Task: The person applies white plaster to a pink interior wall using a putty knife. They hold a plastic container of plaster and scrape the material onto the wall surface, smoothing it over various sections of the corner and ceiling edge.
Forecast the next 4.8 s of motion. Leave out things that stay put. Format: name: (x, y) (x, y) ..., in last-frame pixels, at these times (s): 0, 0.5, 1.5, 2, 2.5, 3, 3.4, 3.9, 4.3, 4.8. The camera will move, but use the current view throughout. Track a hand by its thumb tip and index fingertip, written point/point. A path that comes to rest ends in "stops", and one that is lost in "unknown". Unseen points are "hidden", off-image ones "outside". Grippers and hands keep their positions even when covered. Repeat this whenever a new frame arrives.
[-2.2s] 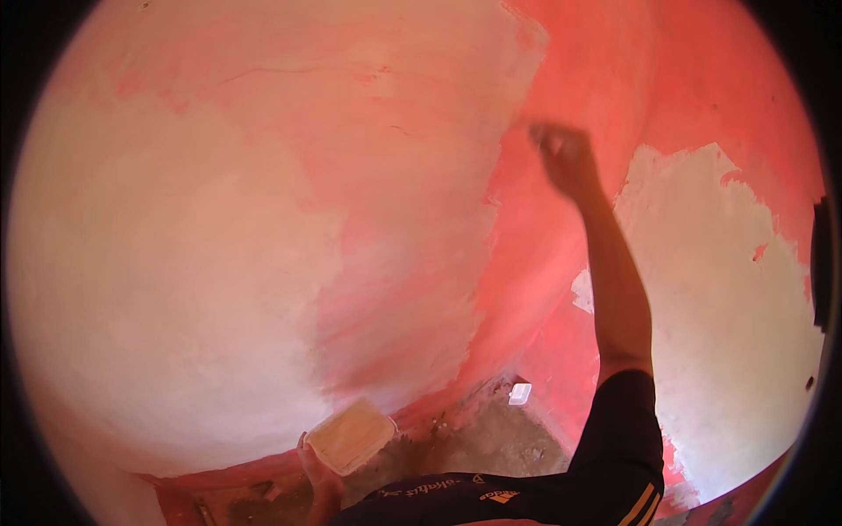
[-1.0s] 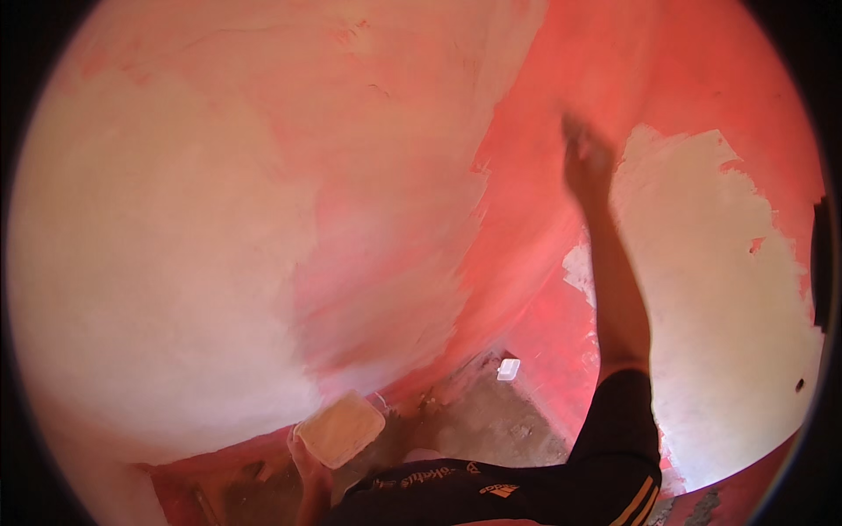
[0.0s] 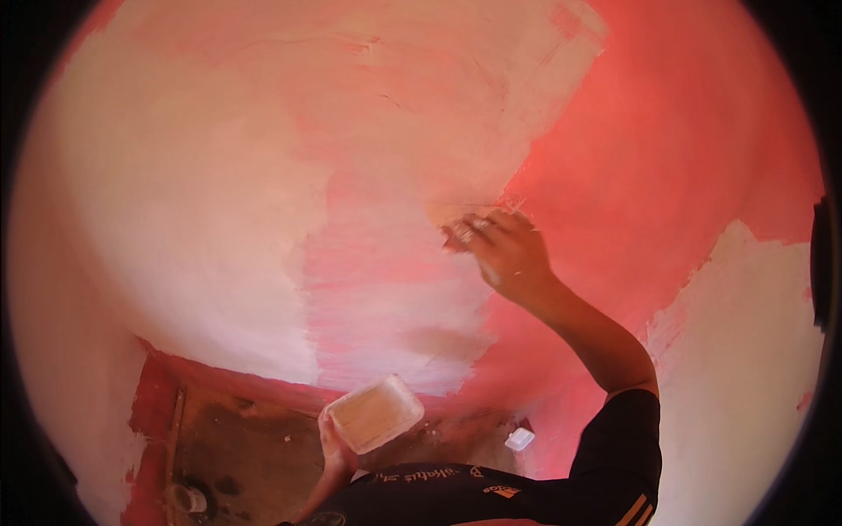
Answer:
rectangular plastic tub of plaster: (374, 414) (362, 415) (376, 421) (375, 423) (377, 425) (378, 432) (370, 427) (374, 429) (388, 434) (409, 436)
wide putty knife: (459, 222) (416, 184) (473, 117) (544, 105) (644, 148) (658, 154) (466, 349) (463, 398) (451, 436) (437, 440)
left hand: (323, 417)/(335, 405) (320, 427)/(329, 414) (327, 434)/(332, 419) (326, 432)/(333, 416) (328, 430)/(335, 413) (330, 428)/(337, 414) (323, 425)/(336, 411) (328, 420)/(338, 410) (339, 431)/(340, 415) (371, 439)/(346, 413)
right hand: (488, 221)/(470, 209) (458, 187)/(437, 173) (498, 131)/(484, 121) (555, 137)/(543, 114) (623, 183)/(623, 164) (652, 200)/(647, 174) (477, 371)/(470, 358) (476, 403)/(482, 388) (466, 432)/(461, 409) (453, 453)/(433, 434)

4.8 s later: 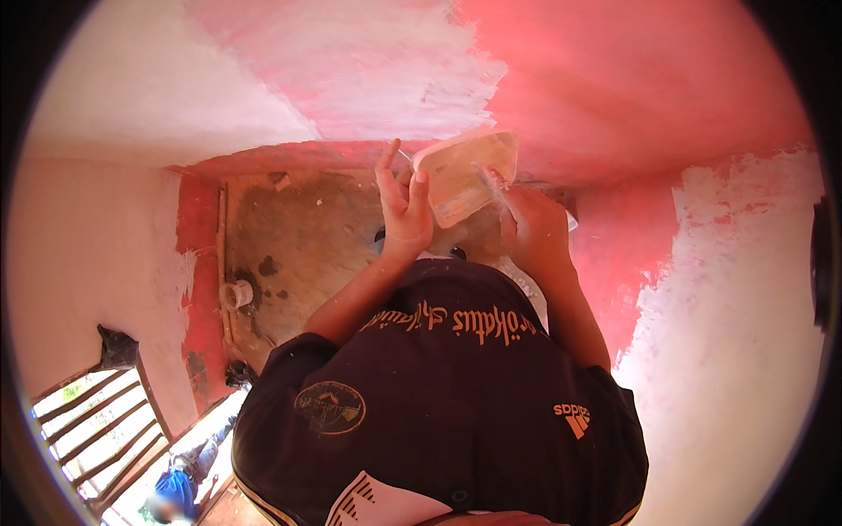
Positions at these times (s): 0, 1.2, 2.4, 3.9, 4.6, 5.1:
rectangular plastic tub of plaster: (463, 175) (426, 169) (402, 171) (436, 178) (452, 201) (370, 211)
wide putty knife: (492, 185) (495, 178) (405, 203) (541, 215) (552, 194) (460, 168)
left hand: (420, 172)/(396, 142) (383, 171)/(358, 141) (363, 178)/(341, 156) (393, 171)/(393, 161) (443, 203)/(430, 184) (337, 197)/(346, 191)
right hand: (507, 206)/(490, 177) (494, 180)/(492, 143) (410, 198)/(398, 168) (543, 223)/(543, 217) (552, 201)/(550, 199) (467, 176)/(474, 166)

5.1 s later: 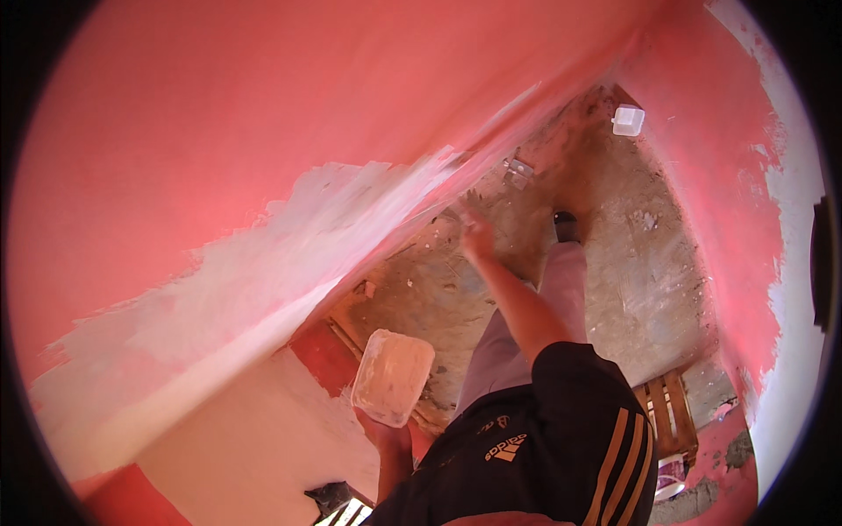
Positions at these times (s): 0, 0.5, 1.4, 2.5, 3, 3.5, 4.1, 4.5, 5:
wide putty knife: (458, 210) (444, 203) (439, 184) (409, 230) (431, 216) (447, 216) (480, 186) (478, 185) (472, 196)
right hand: (473, 211)/(470, 193) (451, 210)/(449, 192) (442, 195)/(440, 183) (427, 244)/(415, 234) (444, 227)/(438, 212) (450, 225)/(446, 207) (467, 211)/(471, 187) (465, 208)/(469, 187) (448, 207)/(459, 185)

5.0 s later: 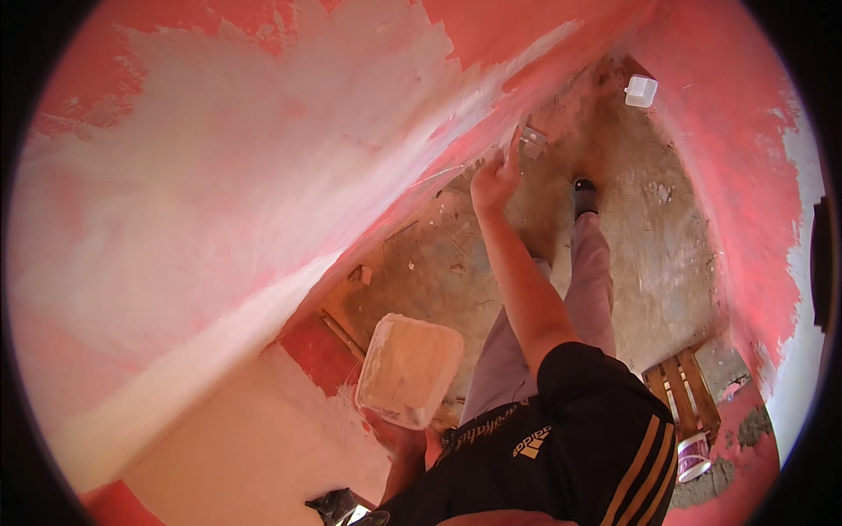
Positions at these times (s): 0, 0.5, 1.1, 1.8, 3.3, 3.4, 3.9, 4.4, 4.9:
rectangular plastic tub of plaster: (409, 371) (405, 366) (403, 363) (377, 380) (344, 415) (344, 412) (342, 404) (406, 354) (407, 361)
wide putty knife: (513, 142) (524, 123) (423, 176) (464, 173) (351, 259) (388, 231) (339, 281) (568, 29) (608, 60)
left hand: (359, 410)/(365, 381) (355, 406)/(360, 372) (350, 403)/(358, 369) (339, 421)/(341, 388) (319, 441)/(324, 418) (318, 439)/(323, 416) (313, 432)/(318, 408) (370, 387)/(379, 354) (368, 396)/(373, 365)
right hand: (485, 154)/(498, 128) (508, 140)/(512, 115) (424, 200)/(421, 172) (468, 193)/(467, 174) (377, 261)/(376, 246) (399, 244)/(400, 230) (363, 279)/(358, 270) (574, 57)/(575, 50) (593, 81)/(590, 69)

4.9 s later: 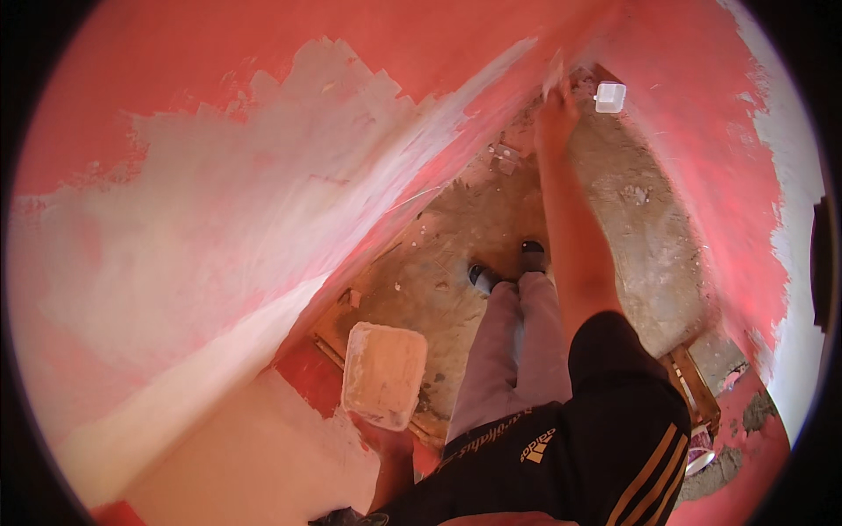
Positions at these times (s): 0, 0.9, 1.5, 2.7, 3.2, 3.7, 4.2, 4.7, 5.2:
rectangular plastic tub of plaster: (384, 376) (345, 361) (438, 327) (402, 293) (387, 294) (382, 290) (393, 292) (394, 294) (375, 292)
wide putty knife: (554, 74) (507, 218) (613, 103) (519, 124) (522, 110) (509, 121) (463, 164) (446, 172) (462, 121)
left hand: (350, 410)/(353, 382) (309, 408)/(305, 374) (400, 389)/(389, 360) (340, 335)/(350, 302) (340, 325)/(337, 302) (338, 327)/(336, 297) (372, 320)/(340, 298) (346, 326)/(341, 295) (317, 330)/(328, 297)
right hand: (540, 97)/(537, 86) (575, 236)/(561, 198) (623, 106)/(621, 107) (520, 130)/(516, 123) (541, 109)/(537, 111) (507, 136)/(502, 117) (472, 163)/(465, 147) (465, 163)/(461, 150) (467, 135)/(460, 120)

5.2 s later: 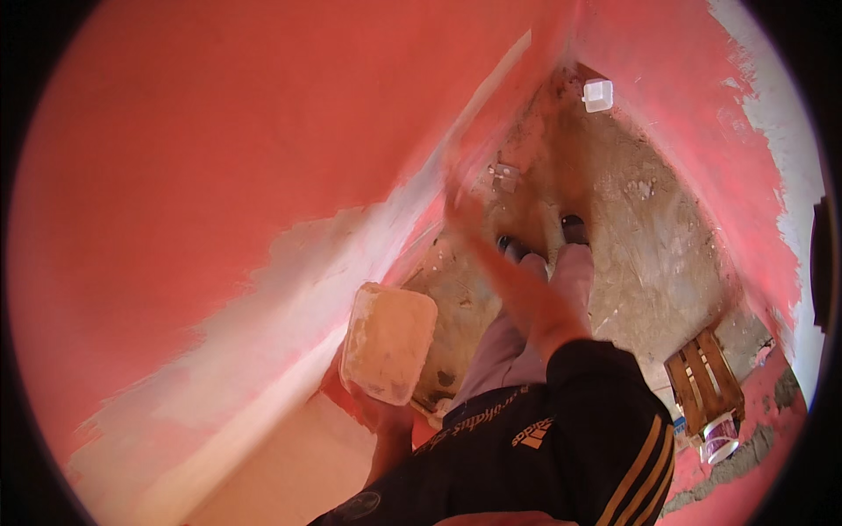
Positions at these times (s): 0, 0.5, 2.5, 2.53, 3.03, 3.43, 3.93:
rectangular plastic tub of plaster: (389, 343) (406, 355) (446, 327) (444, 328) (460, 319) (628, 284) (698, 353)
wide putty knife: (451, 171) (547, 32) (593, 173) (601, 165) (750, 253) hidden (705, 398)
left hand: (346, 378)/(354, 350) (395, 378)/(371, 359) (395, 378)/(390, 337) (385, 382)/(383, 340) (372, 388)/(367, 323) (471, 374)/(423, 303) (572, 422)/(487, 363)
right hand: (458, 183)/(450, 170) (547, 72)/(544, 68) (611, 188)/(605, 176) (627, 182)/(618, 168) (797, 304)/(788, 243) unknown

